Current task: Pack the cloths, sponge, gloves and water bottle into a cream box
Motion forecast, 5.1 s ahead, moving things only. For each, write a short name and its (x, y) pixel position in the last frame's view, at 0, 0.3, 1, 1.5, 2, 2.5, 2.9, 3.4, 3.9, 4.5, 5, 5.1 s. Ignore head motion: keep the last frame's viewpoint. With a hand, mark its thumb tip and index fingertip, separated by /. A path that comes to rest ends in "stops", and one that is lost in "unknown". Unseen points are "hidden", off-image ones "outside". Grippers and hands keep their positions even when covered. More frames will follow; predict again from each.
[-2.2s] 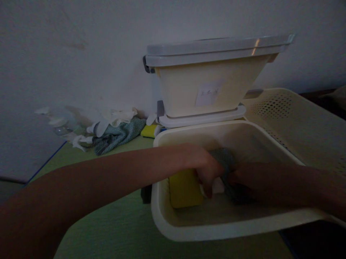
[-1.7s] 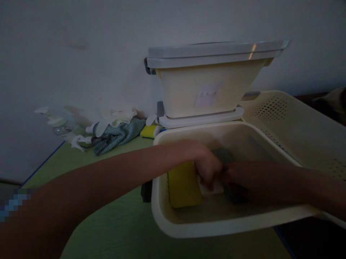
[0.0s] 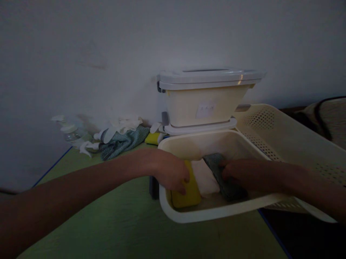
white plastic bottle with label: (102, 135) (102, 135) (102, 135) (102, 135) (102, 135) (113, 139) (120, 136) (123, 134) stops
gray-green waffle cloth: (124, 142) (124, 142) (124, 142) (124, 140) (130, 159) (123, 170) stops
white disposable glove: (123, 126) (123, 126) (123, 126) (123, 126) (134, 148) (130, 150) stops
folded dark green cloth: (224, 178) (223, 169) stops
left hand: (186, 190)/(181, 187) (152, 177)/(168, 171) (119, 167)/(124, 156) (125, 157)/(126, 151) (128, 166)/(119, 171) (101, 149)/(93, 138) (108, 146)/(107, 131) (113, 143)/(106, 132) (114, 141)/(108, 129) (114, 139)/(113, 127) (108, 141)/(114, 129) (108, 142)/(113, 129)

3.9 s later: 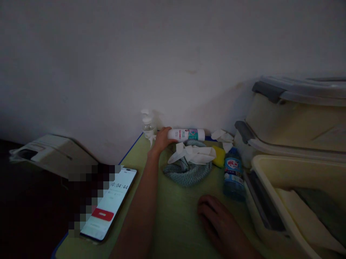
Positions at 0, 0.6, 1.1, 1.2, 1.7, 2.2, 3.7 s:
white plastic bottle with label: (184, 135) (188, 135) (189, 135) (188, 136) (189, 136) (188, 135) (196, 123)
left hand: (174, 140)/(172, 128) (176, 138)/(175, 127) (172, 139)/(178, 129) (172, 140)/(177, 129) (175, 140)/(176, 128) (171, 136)/(177, 124) (192, 127)/(197, 102)

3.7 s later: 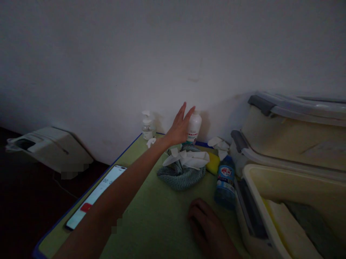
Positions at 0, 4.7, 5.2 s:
left hand: (189, 132)/(196, 109) (153, 126)/(154, 125) (153, 127)/(149, 123)

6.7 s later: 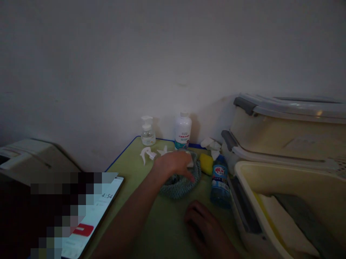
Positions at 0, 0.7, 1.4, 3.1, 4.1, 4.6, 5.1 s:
blue water bottle: (220, 181) (220, 181) (220, 181) (216, 174) (178, 197) (191, 206) (190, 217)
white disposable glove: (174, 154) (165, 157) stops
small yellow sponge: (206, 163) (207, 163) (202, 157) stops
left hand: (189, 178)/(186, 165) (206, 171)/(208, 156) (201, 161)/(203, 154) (225, 173)/(215, 163) (166, 163)/(182, 178) (177, 172)/(197, 190) (179, 176)/(193, 191)
right hand: (191, 221)/(185, 227) (191, 223)/(185, 227) (191, 223)/(184, 228) (190, 225)/(184, 226) (194, 212)/(188, 211) (196, 228)/(198, 189) (194, 248)/(193, 193)

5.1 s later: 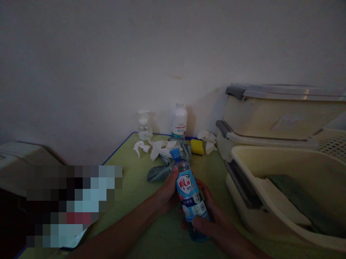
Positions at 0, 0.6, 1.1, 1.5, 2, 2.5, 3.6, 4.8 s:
blue water bottle: (190, 196) (190, 196) (191, 194) (191, 187) (193, 187) (192, 190) (186, 180) (317, 179)
left hand: (178, 160)/(192, 174) (174, 160)/(193, 179) (181, 168)/(187, 166) (180, 172)/(177, 159) (172, 183)/(179, 171) (181, 201)/(182, 182) (174, 185)/(172, 165) (304, 186)/(278, 160)
right hand: (195, 217)/(191, 177) (191, 219)/(191, 177) (191, 212)/(193, 179) (198, 195)/(199, 184) (204, 188)/(207, 182) (206, 186)/(206, 181) (208, 191)/(203, 177) (199, 199)/(195, 197)

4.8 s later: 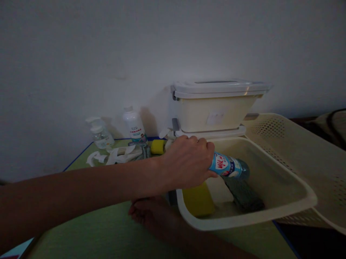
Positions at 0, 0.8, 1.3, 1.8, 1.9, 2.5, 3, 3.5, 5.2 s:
blue water bottle: (223, 165) (222, 181) (221, 182) (221, 182) (220, 182) (220, 181) stops
open cream box with gray latches: (242, 183) (242, 183) (242, 183) (242, 183) (242, 183) (242, 183) (242, 183) (243, 181) (234, 177)
left hand: (217, 173)/(202, 153) (211, 196)/(206, 186) (207, 196)/(203, 183) (204, 201)/(204, 186) (204, 200)/(203, 185) (198, 198)/(200, 191) (204, 192)/(204, 174) (182, 171)/(176, 147) (182, 169)/(177, 148)
right hand: (134, 205)/(136, 202) (135, 205)/(136, 203) (134, 206)/(136, 203) (135, 207)/(137, 201) (134, 208)/(136, 202) (134, 208)/(136, 201) (132, 207)/(133, 202) (131, 206)/(135, 198) (263, 192)/(246, 168)

